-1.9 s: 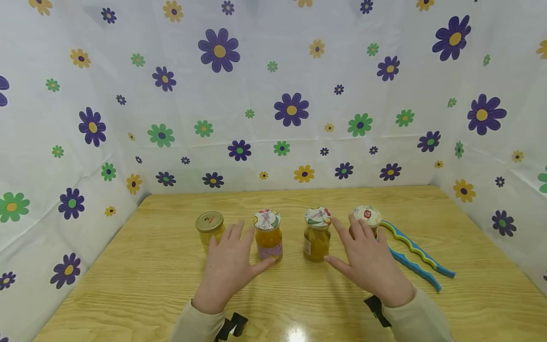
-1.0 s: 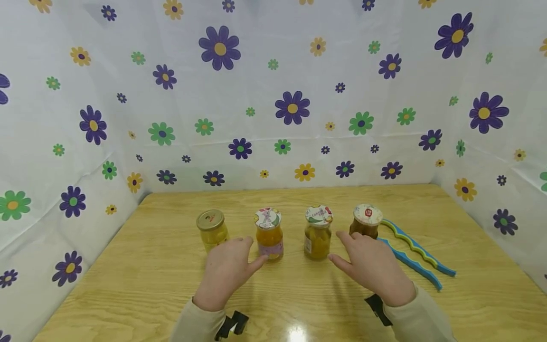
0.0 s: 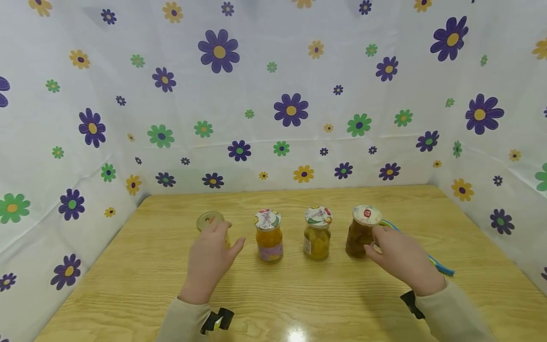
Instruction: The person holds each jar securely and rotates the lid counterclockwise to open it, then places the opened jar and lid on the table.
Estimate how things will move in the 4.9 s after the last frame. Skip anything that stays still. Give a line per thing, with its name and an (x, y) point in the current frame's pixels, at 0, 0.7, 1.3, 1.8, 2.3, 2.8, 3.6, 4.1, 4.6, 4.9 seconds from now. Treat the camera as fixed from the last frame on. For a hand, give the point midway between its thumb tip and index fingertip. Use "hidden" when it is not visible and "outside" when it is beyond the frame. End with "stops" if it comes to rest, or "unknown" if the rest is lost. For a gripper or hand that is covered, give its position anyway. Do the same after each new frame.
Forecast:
glass jar of yellow fruit with yellow label: (215, 236) (217, 243) (217, 243) (217, 244) (217, 245) (221, 247) (231, 251) (240, 253) (246, 255) (249, 256)
gold metal jar lid: (209, 219) (210, 221) (211, 221) (211, 221) (212, 222) (216, 224) (226, 228) (234, 230) (242, 232) (244, 233)
blue and green jar opener: (409, 247) (403, 250) (405, 251) (407, 245) (408, 239) (414, 218) (398, 203) (369, 209) (344, 215) (333, 215)
left hand: (232, 229) (209, 224) (213, 228) (213, 229) (213, 231) (217, 232) (229, 235) (237, 238) (243, 241) (246, 241)
right hand: (356, 243) (397, 252) (407, 265) unknown

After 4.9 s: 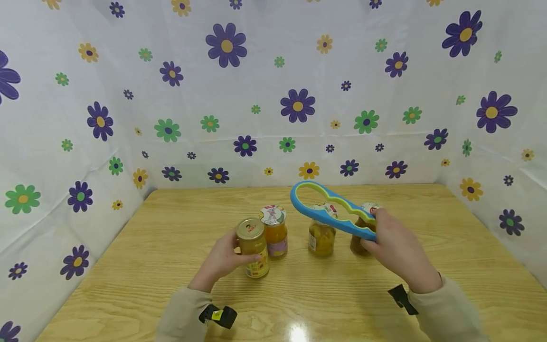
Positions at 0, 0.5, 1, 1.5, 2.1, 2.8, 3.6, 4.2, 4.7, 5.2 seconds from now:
glass jar of yellow fruit with yellow label: (254, 251) (259, 253) (262, 254) (267, 256) (276, 261) (289, 266) (295, 273) stops
gold metal jar lid: (250, 228) (254, 230) (260, 232) (263, 235) (274, 238) (288, 239) (296, 243) stops
blue and green jar opener: (339, 212) (324, 218) (316, 222) (311, 225) (307, 231) (303, 238) (301, 242) stops
left hand: (251, 236) (255, 238) (259, 239) (263, 240) (273, 246) (285, 247) (291, 251) (293, 257) stops
right hand: (353, 223) (340, 228) (334, 231) (330, 232) (326, 237) (322, 241) (320, 244) (320, 245) (320, 245) (324, 242)

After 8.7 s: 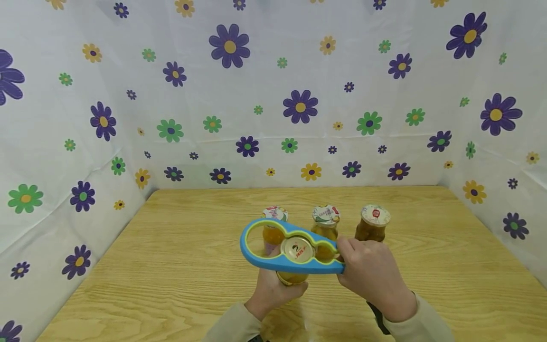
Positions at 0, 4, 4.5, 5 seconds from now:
glass jar of yellow fruit with yellow label: (292, 276) hidden (300, 292) (297, 282)
gold metal jar lid: (297, 250) (308, 277) (314, 261) (312, 251)
blue and green jar opener: (300, 249) (308, 279) (314, 263) (313, 250)

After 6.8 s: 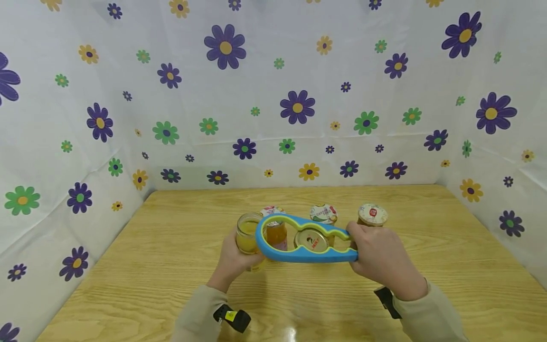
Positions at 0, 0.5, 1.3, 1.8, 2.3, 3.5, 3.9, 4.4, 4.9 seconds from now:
glass jar of yellow fruit with yellow label: (250, 243) (234, 235) (224, 234) (222, 235) (222, 234) (218, 236) (210, 232) stops
gold metal jar lid: (311, 241) (310, 241) (308, 244) (308, 244) (307, 245) (294, 245) (266, 253) (254, 266) (236, 272)
blue and green jar opener: (313, 239) (312, 240) (310, 242) (310, 242) (308, 243) (293, 239) (268, 246) (257, 262) (242, 270)
left hand: (257, 234) (234, 225) (224, 225) (222, 225) (222, 225) (213, 214) (209, 217) (209, 214) (219, 216)
right hand: (342, 241) (341, 240) (340, 242) (339, 243) (338, 243) (303, 255) (282, 265) (273, 277) (258, 278)

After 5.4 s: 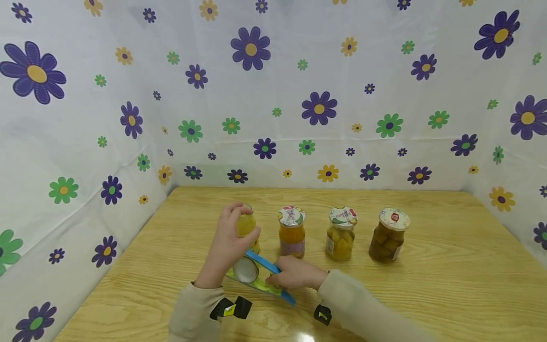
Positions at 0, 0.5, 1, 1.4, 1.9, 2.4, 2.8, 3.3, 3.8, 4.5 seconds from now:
gold metal jar lid: (245, 270) (243, 274) (241, 280) (241, 282) (241, 282) (247, 282) stops
blue and green jar opener: (255, 272) (249, 277) (247, 284) (247, 285) (247, 286) (242, 288) (241, 290) (240, 290) (243, 290) (259, 282)
left hand: (249, 218) (264, 232) (272, 241) (272, 238) (273, 240) stops
right hand: (266, 277) (258, 278) (250, 274) (250, 277) (252, 281) (251, 284) (250, 286) (250, 286) (250, 285) (265, 277)

